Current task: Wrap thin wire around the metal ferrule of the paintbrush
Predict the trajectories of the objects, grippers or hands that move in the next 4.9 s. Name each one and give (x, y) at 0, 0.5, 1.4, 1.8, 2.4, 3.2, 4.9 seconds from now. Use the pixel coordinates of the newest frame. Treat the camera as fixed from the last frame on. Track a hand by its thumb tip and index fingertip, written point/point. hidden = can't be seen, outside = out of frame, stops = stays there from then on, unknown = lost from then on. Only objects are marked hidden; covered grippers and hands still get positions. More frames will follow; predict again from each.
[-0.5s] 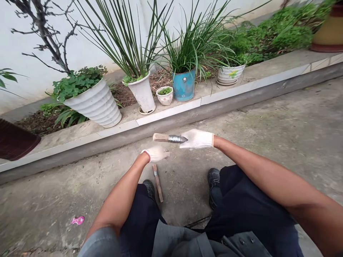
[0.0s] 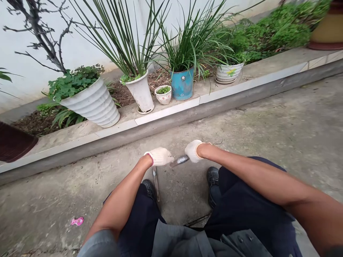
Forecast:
paintbrush with metal ferrule: (182, 159) (175, 141) (175, 134) (183, 170) (174, 136) (176, 145) (186, 165)
left hand: (173, 160)/(167, 164) (169, 154)/(167, 159) (170, 150)/(167, 156) (173, 156)/(167, 161) (171, 152)/(168, 158) (179, 157)/(171, 163) (173, 155)/(167, 162)
right hand: (195, 162)/(194, 159) (180, 153)/(183, 151) (178, 145)/(181, 145) (196, 173)/(196, 170) (178, 145)/(182, 144) (186, 151)/(187, 148) (197, 165)/(195, 162)

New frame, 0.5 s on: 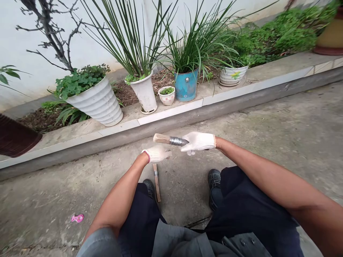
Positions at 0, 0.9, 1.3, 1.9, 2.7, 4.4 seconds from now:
paintbrush with metal ferrule: (177, 141) (178, 134) (185, 170) (177, 136) (178, 145) (187, 165)
left hand: (171, 154)/(169, 158) (172, 150)/(169, 155) (175, 156)/(169, 161) (174, 152)/(171, 158) (181, 157)/(173, 163) (175, 155)/(169, 162)
right hand: (182, 153)/(185, 152) (181, 145)/(183, 145) (198, 174)/(198, 170) (181, 145)/(185, 145) (188, 151)/(189, 149) (199, 166)/(197, 163)

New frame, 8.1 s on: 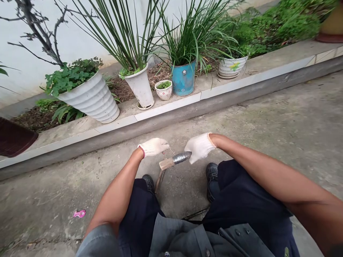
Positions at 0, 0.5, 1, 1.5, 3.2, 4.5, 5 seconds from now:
paintbrush with metal ferrule: (181, 157) (175, 130) (184, 160) (176, 131) (181, 151) (173, 145) (187, 198)
thin metal wire: (172, 151) (170, 138) (171, 139) (171, 140) hidden (174, 154) hidden
left hand: (169, 149)/(165, 154) (170, 146)/(167, 153) (169, 149)/(163, 154) (172, 151)/(168, 157) (175, 157)/(170, 163) (178, 162)/(175, 169) (173, 179)/(168, 182)
right hand: (192, 163)/(195, 159) (181, 138)/(186, 137) (196, 163)/(197, 159) (181, 140)/(187, 139) (194, 156)/(192, 153) (180, 155)/(184, 152) (202, 199)/(199, 190)

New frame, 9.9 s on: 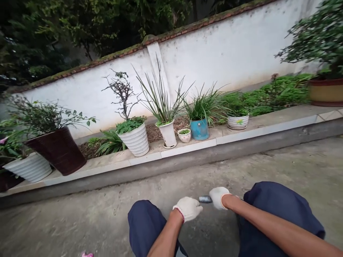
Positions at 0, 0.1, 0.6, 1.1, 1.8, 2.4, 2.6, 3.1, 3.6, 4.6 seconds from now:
paintbrush with metal ferrule: hidden (200, 189) (212, 224) (201, 185) (195, 151) (198, 180) (204, 183) (197, 163) (201, 175) (196, 166)
thin metal wire: hidden (202, 200) hidden hidden (192, 156) (191, 174) (191, 172) (192, 168) hidden hidden
left hand: (202, 209)/(201, 213) (202, 208)/(200, 212) (200, 204)/(197, 209) (199, 200)/(197, 206) (193, 163)/(191, 169) (189, 170)/(187, 175) (192, 173)/(187, 178) (188, 171)/(186, 176) (192, 172)/(187, 177) (188, 169)/(188, 172)

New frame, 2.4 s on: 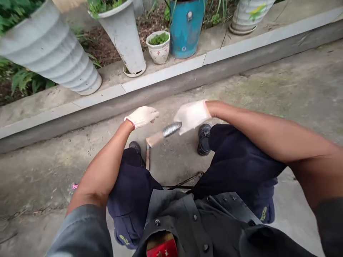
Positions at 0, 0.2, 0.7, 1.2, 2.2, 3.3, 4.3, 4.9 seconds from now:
paintbrush with metal ferrule: (171, 129) (178, 126) (172, 103) (174, 117) (171, 110) (178, 123) (177, 128) (170, 110)
thin metal wire: (163, 120) (163, 118) (163, 112) hidden hidden hidden hidden hidden
right hand: (182, 130)/(185, 126) (189, 125)/(189, 123) (177, 112)/(182, 108) (185, 119)/(185, 117) (177, 118)/(180, 115) (188, 129)/(190, 126) (190, 130)/(189, 128) (175, 122)/(179, 120)

